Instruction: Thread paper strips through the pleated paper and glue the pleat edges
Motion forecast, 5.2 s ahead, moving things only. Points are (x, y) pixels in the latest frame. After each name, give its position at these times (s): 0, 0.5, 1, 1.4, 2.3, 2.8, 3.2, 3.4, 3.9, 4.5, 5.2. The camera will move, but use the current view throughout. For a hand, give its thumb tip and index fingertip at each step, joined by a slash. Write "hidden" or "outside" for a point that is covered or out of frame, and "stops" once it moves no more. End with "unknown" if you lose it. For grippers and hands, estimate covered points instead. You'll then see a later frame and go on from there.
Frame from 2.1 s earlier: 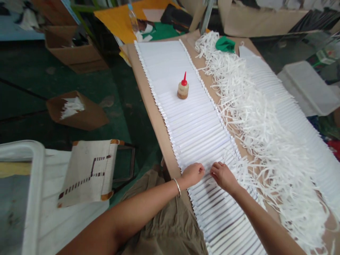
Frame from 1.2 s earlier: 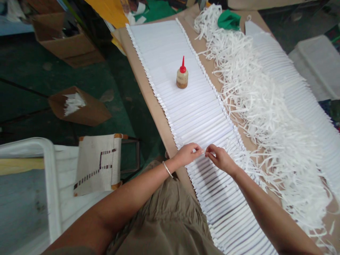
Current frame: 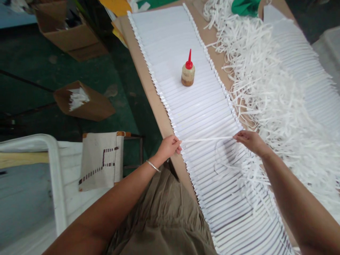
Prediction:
white paper strip: (207, 140) (211, 125) (209, 125) (207, 125) hidden hidden hidden hidden hidden hidden hidden
white paper strip: hidden hidden hidden hidden (209, 159) (201, 140) (204, 126) (207, 123) (207, 121) (205, 122) hidden
left hand: (182, 142)/(179, 145) (185, 137)/(184, 140) (184, 137)/(183, 141) (184, 136)/(183, 140) (205, 159)/(207, 161) (180, 144)/(180, 147) (180, 136)/(179, 139) (181, 134)/(180, 138) (181, 133)/(181, 137) (181, 132)/(181, 137) (171, 141)/(170, 142)
right hand: (233, 137)/(235, 139) (235, 113)/(237, 116) unknown

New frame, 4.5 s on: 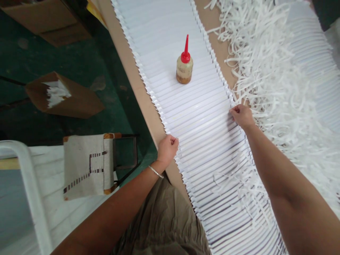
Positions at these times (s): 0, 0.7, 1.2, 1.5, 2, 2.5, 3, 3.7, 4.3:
white paper strip: hidden hidden hidden (182, 192) (177, 164) (196, 139) (205, 124) (203, 123) (201, 122)
left hand: (177, 140)/(176, 145) (165, 150)/(164, 151) (165, 179)/(167, 179) (180, 200)/(191, 192) (161, 166)/(155, 169) (168, 146)/(165, 150) (174, 136)/(172, 140) stops
right hand: (231, 112)/(232, 113) (229, 159)/(231, 162) (217, 179)/(216, 180) (183, 196)/(182, 198) (195, 167)/(196, 169) (222, 133)/(225, 139) (233, 113)/(234, 116) (231, 109)/(232, 111) (228, 107)/(229, 109)

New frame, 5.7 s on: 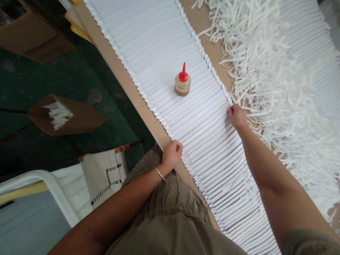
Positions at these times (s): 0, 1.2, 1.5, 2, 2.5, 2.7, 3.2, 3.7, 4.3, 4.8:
white paper strip: hidden hidden hidden (212, 168) (198, 151) (200, 145) (206, 131) (207, 126) (205, 124) (204, 125)
left hand: (181, 146)/(180, 150) (178, 148)/(177, 152) (183, 158)/(182, 162) (203, 168)/(204, 163) (178, 151)/(177, 157) (176, 149)/(175, 153) (179, 145)/(179, 148) (180, 142)/(179, 145) stops
right hand: (229, 110)/(229, 111) (237, 132)/(235, 132) (241, 190)/(231, 183) (221, 172)/(219, 172) (219, 152)/(217, 154) (224, 140)/(224, 143) (232, 120)/(232, 121) (233, 111)/(235, 112) (230, 106)/(231, 107) (226, 107)/(227, 107)

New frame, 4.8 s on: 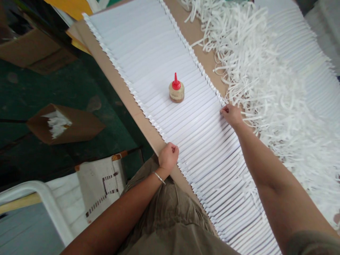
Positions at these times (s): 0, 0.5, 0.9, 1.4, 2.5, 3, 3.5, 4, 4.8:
white paper strip: hidden hidden hidden (185, 162) (200, 127) (199, 126) (197, 127) (200, 130) hidden
left hand: (176, 147)/(175, 151) (171, 152)/(171, 151) (183, 166)/(185, 165) (176, 163)/(177, 169) (174, 144)/(173, 147) (173, 144)/(173, 147) (173, 144)/(173, 147) (171, 143)/(169, 145) (188, 164)/(192, 162)
right hand: (222, 112)/(222, 112) (234, 162)/(234, 163) (221, 189)/(221, 191) (190, 163)/(190, 165) (224, 108)/(224, 109) (221, 108)/(223, 108) (220, 109)/(221, 109) (229, 112)/(231, 110) (225, 165)/(225, 165)

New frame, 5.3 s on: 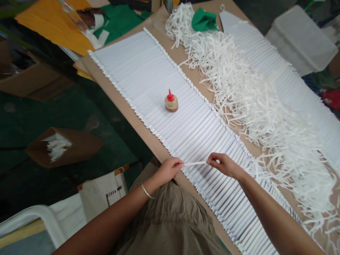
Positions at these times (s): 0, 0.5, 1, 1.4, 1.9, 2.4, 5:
white paper strip: (195, 164) (191, 140) (192, 126) (192, 125) (190, 126) (191, 126) hidden
left hand: (184, 165)/(183, 169) (171, 151)/(171, 155) (172, 144)/(172, 147) stops
right hand: (208, 162)/(210, 166) (211, 131)/(212, 132) (211, 111)/(212, 112) (210, 109)/(211, 109) (208, 108)/(209, 109) (208, 109)/(209, 109) outside

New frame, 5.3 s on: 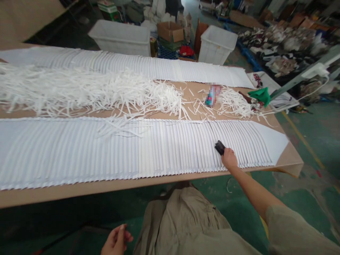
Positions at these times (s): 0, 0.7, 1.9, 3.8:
black scraper: (220, 148) (220, 152) (162, 160) (102, 139)
left hand: (127, 225)/(126, 228) (171, 176)/(172, 179) (176, 166)/(163, 167) (117, 173)/(101, 175)
right hand: (224, 154)/(224, 151) (224, 154)/(226, 155) (170, 153)/(162, 149) (109, 137)/(106, 135)

